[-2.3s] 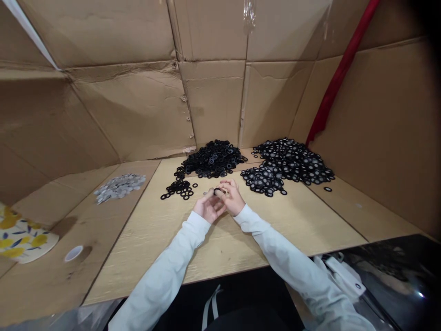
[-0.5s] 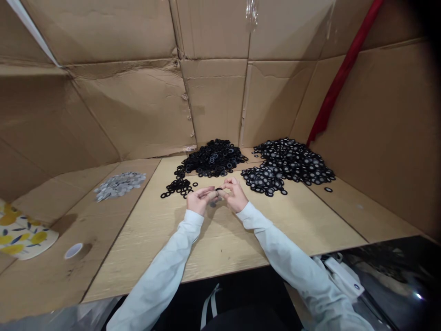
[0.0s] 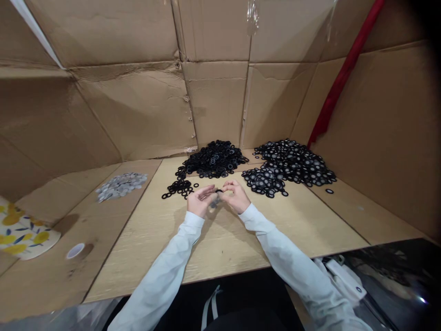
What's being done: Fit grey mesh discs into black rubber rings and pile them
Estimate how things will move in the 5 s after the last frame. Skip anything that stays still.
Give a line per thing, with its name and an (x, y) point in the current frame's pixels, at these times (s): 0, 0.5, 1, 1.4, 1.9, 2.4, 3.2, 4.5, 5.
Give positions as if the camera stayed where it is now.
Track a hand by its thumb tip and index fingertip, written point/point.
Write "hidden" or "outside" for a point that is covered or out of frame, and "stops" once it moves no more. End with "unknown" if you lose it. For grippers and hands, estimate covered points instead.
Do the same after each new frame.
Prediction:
black rubber ring: (219, 191) (220, 189) (220, 190) (219, 191) (221, 190) (223, 188) (220, 190) (221, 192) (243, 175)
left hand: (218, 195)/(215, 186) (218, 193)/(216, 188) (218, 194)/(215, 190) (221, 195)/(220, 189) (220, 196)/(216, 188) (218, 192)/(213, 187) (214, 186)/(220, 192) (217, 187)/(220, 189) (206, 185)/(205, 185)
right hand: (218, 193)/(220, 194) (220, 191)/(220, 191) (219, 192)/(219, 191) (219, 192)/(220, 193) (220, 191)/(220, 192) (221, 189)/(221, 190) (220, 189)/(219, 190) (224, 193)/(219, 189) (247, 179)/(243, 176)

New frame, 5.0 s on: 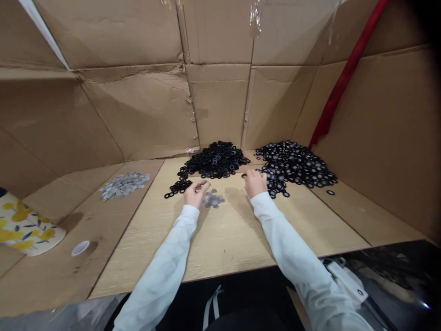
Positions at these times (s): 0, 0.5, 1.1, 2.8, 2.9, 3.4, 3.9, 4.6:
black rubber ring: hidden hidden hidden (175, 195) (175, 196) (170, 193) (185, 194) (207, 195)
left hand: (209, 185)/(207, 185) (192, 187)/(193, 184) (195, 193)/(191, 186) (183, 198)/(178, 197) (183, 198)/(178, 196) (172, 194)/(170, 195) unknown
right hand: (248, 180)/(244, 176) (258, 176)/(258, 174) (209, 206)/(206, 198) (216, 198)/(213, 196) (216, 198)/(213, 196) (216, 197)/(213, 195) (217, 199)/(213, 196) (216, 193)/(214, 191)

